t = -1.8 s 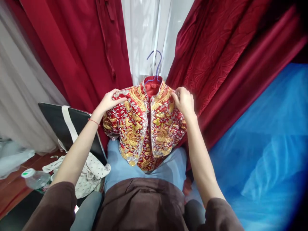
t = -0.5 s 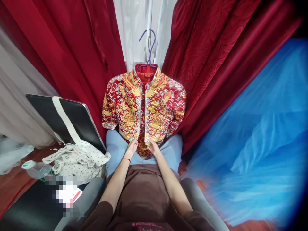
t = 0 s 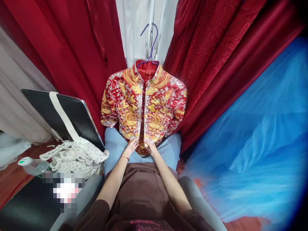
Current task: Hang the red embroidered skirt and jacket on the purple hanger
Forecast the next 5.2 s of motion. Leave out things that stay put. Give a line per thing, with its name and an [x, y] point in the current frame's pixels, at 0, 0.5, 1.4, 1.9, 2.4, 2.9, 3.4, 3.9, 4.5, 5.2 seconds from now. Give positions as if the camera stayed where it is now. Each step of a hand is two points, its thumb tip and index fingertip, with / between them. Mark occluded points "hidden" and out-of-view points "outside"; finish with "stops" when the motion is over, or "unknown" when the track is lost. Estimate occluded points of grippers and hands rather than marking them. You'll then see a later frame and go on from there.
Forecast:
left hand: [139, 138]/[138, 138] [141, 140]/[140, 140] [142, 140]/[141, 139] [141, 139]/[139, 138] [140, 140]/[139, 138] [140, 140]/[139, 141] [140, 141]/[139, 142] [140, 141]/[139, 139] [140, 139]/[137, 138] [142, 120]/[143, 119]
right hand: [143, 141]/[145, 139] [142, 142]/[142, 139] [143, 141]/[143, 141] [142, 142]/[142, 141] [143, 141]/[143, 141] [139, 143]/[136, 147] [142, 140]/[140, 143] [141, 140]/[141, 142] [142, 115]/[141, 116] [142, 114]/[141, 118]

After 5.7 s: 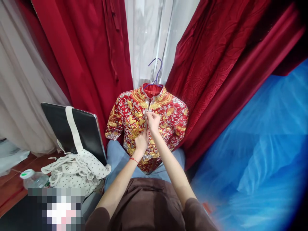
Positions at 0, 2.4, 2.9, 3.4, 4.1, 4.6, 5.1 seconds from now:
left hand: [148, 132]/[146, 132] [124, 109]/[114, 106] [115, 118]/[114, 116] [118, 112]/[112, 109] [135, 96]/[130, 99] stops
right hand: [146, 112]/[146, 117] [179, 136]/[187, 134] [177, 114]/[182, 106] [169, 102]/[173, 98] [163, 99]/[168, 99] [163, 98]/[169, 101] [164, 96]/[169, 98]

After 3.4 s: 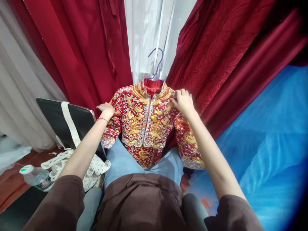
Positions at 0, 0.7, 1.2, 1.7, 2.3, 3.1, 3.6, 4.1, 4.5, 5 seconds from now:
red and gold embroidered jacket: [149, 119] [148, 119] [149, 119] [148, 119] [149, 122] [150, 120] [148, 119] [153, 122] [153, 122] [161, 124]
left hand: [117, 107]/[110, 104] [134, 90]/[129, 93] [134, 90]/[129, 94] [133, 87]/[129, 92] [150, 96]/[149, 95] [145, 111]/[142, 98] [145, 131]/[138, 119] [129, 124]/[123, 112] [129, 96]/[123, 88] [111, 77]/[114, 79]
right hand: [170, 96]/[175, 92] [164, 92]/[169, 93] [164, 92]/[170, 95] [165, 90]/[171, 92] [149, 98]/[147, 101] [143, 139]/[140, 142] [140, 146]/[139, 149] [148, 139]/[149, 141] [152, 99]/[161, 84] [161, 99]/[166, 89]

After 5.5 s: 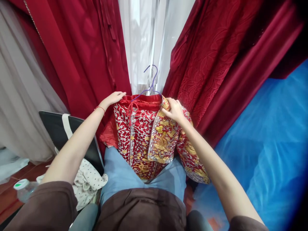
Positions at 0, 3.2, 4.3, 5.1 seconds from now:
red and gold embroidered jacket: [165, 135] [165, 194] [150, 128] [148, 141]
right hand: [162, 108]/[163, 101] [196, 137]/[177, 115] [178, 79]/[184, 76] [163, 120]/[168, 114]

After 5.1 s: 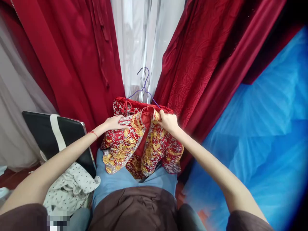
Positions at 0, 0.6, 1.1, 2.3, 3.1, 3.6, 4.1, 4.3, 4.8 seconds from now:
red and gold embroidered jacket: [142, 140] [135, 114] [131, 146] [50, 120] [41, 113] [54, 133] stops
left hand: [128, 127]/[124, 120] [118, 70]/[111, 75] [143, 113]/[136, 113] [2, 126]/outside outside [44, 176]/[48, 179] [59, 214]/[30, 230] [55, 215]/[28, 230] [47, 207]/outside

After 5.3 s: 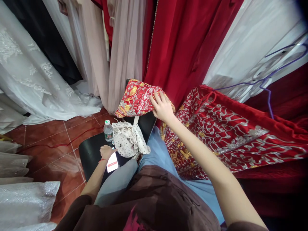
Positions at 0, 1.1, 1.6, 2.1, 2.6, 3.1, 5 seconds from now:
red embroidered skirt: [229, 137] [229, 137] [223, 139] [233, 126] [223, 145] [220, 143] [228, 146]
left hand: [118, 145]/[106, 147] [134, 136]/[128, 136] unknown
right hand: [154, 109]/[150, 95] [162, 110]/[159, 94] [252, 120]/[256, 108] [242, 118]/[245, 108] [209, 102]/[204, 102] [247, 106]/[242, 106] unknown

